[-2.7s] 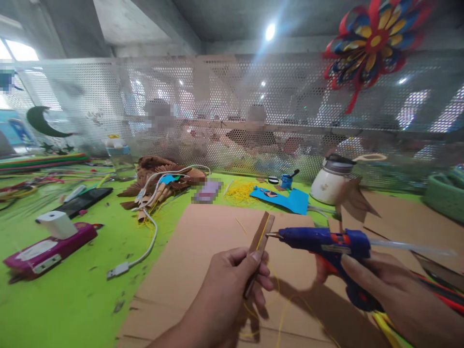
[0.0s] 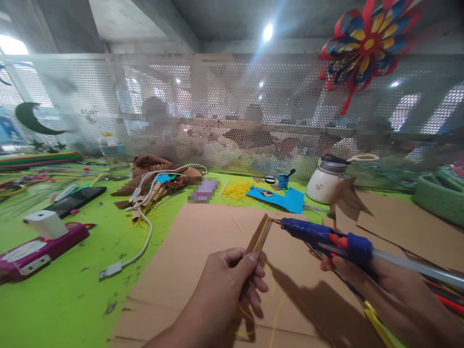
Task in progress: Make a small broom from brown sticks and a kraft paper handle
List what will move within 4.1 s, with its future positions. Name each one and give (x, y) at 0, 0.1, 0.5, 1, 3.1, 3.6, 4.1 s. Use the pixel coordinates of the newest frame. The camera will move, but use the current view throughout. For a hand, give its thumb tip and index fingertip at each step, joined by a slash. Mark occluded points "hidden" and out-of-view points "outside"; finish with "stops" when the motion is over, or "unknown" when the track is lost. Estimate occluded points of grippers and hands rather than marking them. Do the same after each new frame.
blue hot glue gun: hidden (337, 246) (339, 246) (341, 242) hidden hidden (338, 267)

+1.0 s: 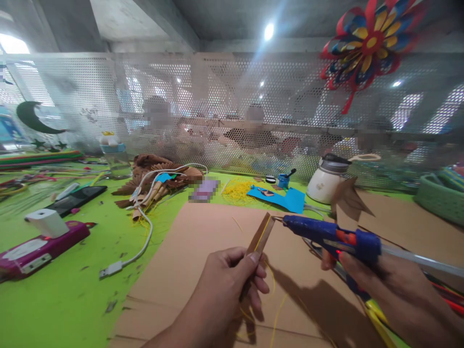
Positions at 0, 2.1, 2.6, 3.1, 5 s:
blue hot glue gun: (342, 242) hidden hidden (340, 267) hidden

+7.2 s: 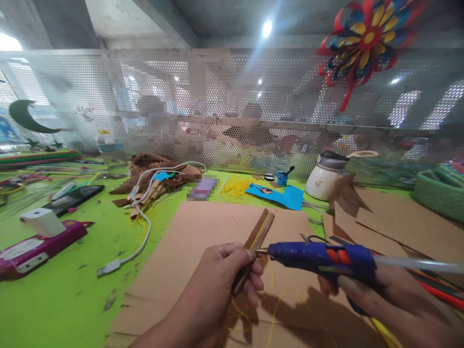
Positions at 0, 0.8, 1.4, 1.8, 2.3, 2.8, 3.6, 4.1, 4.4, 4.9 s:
blue hot glue gun: (332, 261) (336, 251) (334, 256) (310, 238) (293, 224) (282, 228) stops
folded kraft paper strip with yellow string: (253, 250) (253, 251) (254, 251) (253, 251) (251, 243) (257, 241) (273, 254) (274, 256) (272, 260) (272, 267)
left hand: (257, 253)/(264, 273) (258, 254)/(265, 273) (257, 254)/(263, 274) (258, 253)/(265, 269) (255, 250)/(261, 256) (262, 253)/(265, 260) (269, 270)/(276, 280) (271, 281)/(277, 283) (272, 277)/(277, 284) (282, 264)/(277, 287)

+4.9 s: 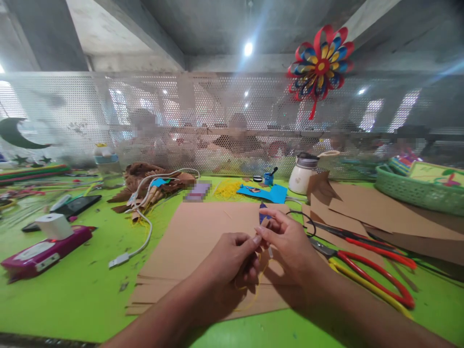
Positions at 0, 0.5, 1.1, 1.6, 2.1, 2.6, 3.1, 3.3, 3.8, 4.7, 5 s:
left hand: (263, 235)/(262, 255) (264, 241)/(259, 257) (262, 243)/(258, 254) (266, 247)/(261, 255) (265, 248)/(260, 258) (265, 252)/(263, 257) (265, 253)/(261, 258) (259, 236)/(261, 253) (258, 233)/(262, 249) (263, 238)/(262, 254) (265, 238)/(263, 254)
right hand: (257, 226)/(259, 212) (263, 219)/(261, 213) (265, 216)/(258, 214) (261, 225)/(259, 209) (257, 234)/(258, 208) (260, 225)/(257, 213) (255, 236)/(256, 209) (255, 231)/(254, 213) (259, 225)/(257, 208) (268, 218)/(260, 207) (270, 218)/(261, 205)

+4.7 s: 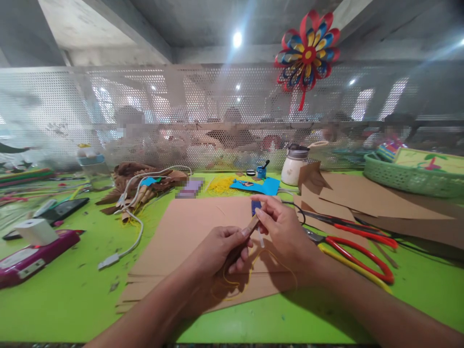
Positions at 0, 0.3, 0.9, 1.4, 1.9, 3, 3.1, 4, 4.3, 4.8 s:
right hand: (256, 210)/(249, 200) (257, 210)/(249, 198) (258, 210)/(249, 199) (260, 209)/(251, 200) (264, 199)/(255, 201) (250, 219)/(251, 195) (250, 219)/(250, 196) (264, 201)/(252, 199) (263, 200)/(252, 200) (259, 210)/(256, 197)

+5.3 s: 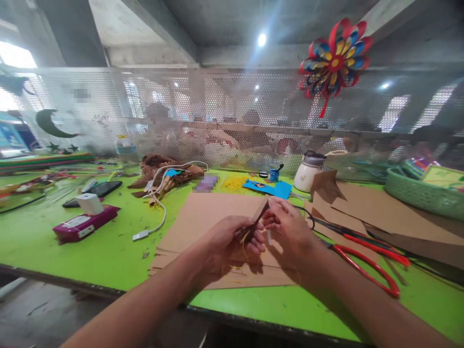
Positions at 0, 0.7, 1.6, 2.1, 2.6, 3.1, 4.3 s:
folded kraft paper strip with yellow string: (255, 222) (261, 242) (259, 242) (230, 201) (232, 201) (236, 205) (232, 205)
left hand: (256, 222)/(265, 233) (267, 232)/(271, 238) (264, 230)/(267, 232) (232, 198)/(237, 201) (234, 198)/(238, 201) (235, 202)/(240, 202) (233, 201)/(237, 203)
right hand: (271, 203)/(265, 208) (261, 215)/(264, 222) (261, 214)/(261, 221) (241, 240)/(243, 253) (236, 253)/(241, 260) (241, 267)/(242, 276) (282, 217)/(277, 213)

